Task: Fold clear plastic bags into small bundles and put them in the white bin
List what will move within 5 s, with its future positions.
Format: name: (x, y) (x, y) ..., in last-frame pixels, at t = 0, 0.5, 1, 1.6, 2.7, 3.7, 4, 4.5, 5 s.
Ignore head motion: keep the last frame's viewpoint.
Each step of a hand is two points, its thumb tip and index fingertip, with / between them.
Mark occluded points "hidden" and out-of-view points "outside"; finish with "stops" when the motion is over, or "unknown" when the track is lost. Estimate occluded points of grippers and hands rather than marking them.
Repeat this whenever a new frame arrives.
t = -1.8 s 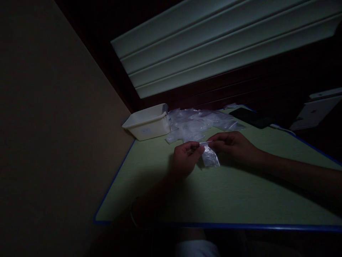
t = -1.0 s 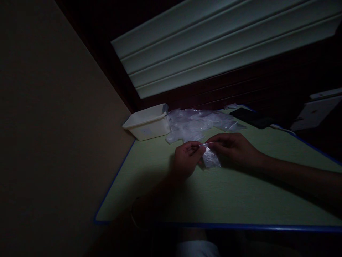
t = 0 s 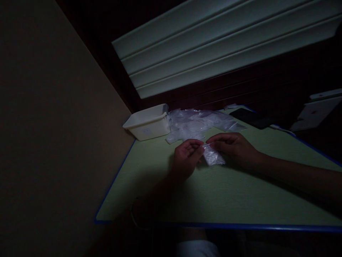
small folded clear plastic bag: (213, 154) (213, 155) (211, 155) (210, 155) (211, 153) (210, 151) (210, 150) stops
right hand: (210, 144)/(207, 143) (213, 145)/(209, 148) (214, 147)/(206, 150) (210, 149)/(208, 151) (211, 145)/(210, 152) (211, 147)/(206, 145) (212, 144)/(208, 143) (214, 143)/(209, 145) (217, 143)/(207, 140)

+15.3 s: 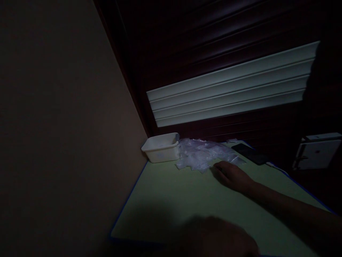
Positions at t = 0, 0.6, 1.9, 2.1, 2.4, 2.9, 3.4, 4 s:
large clear plastic bag: hidden hidden hidden hidden hidden (224, 150) (221, 138) (215, 164)
right hand: (215, 170)/(214, 172) (215, 171)/(215, 174) (217, 172)/(212, 171) (216, 172)/(212, 172) (216, 172)/(213, 172) (222, 151)/(220, 147) (229, 134)/(226, 132) (219, 157)/(216, 155)

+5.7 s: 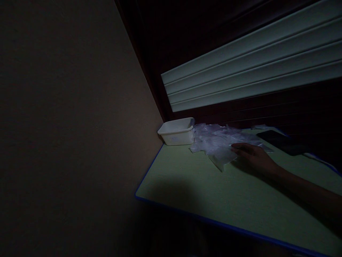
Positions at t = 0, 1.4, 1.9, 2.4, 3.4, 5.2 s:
large clear plastic bag: (221, 157) (221, 158) (222, 158) (226, 157) (231, 166) (220, 165)
right hand: (233, 150)/(231, 148) (233, 151)/(230, 149) (233, 151)/(230, 150) (237, 149)/(232, 145) (235, 193)/(232, 192) (235, 158)/(236, 166)

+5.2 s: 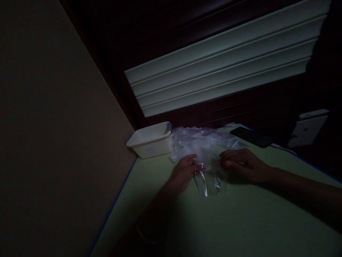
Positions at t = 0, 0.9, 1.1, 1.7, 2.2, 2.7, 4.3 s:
large clear plastic bag: (209, 174) (212, 175) (216, 175) (217, 175) (223, 176) (227, 180) (229, 195)
left hand: (203, 166)/(197, 155) (207, 167)/(199, 146) (206, 167)/(199, 147) (202, 160)/(191, 150) (195, 161)/(188, 152) (240, 204)/(241, 193) (249, 234)/(220, 181)
right hand: (225, 164)/(227, 173) (220, 155)/(213, 148) (223, 156)/(219, 149) stops

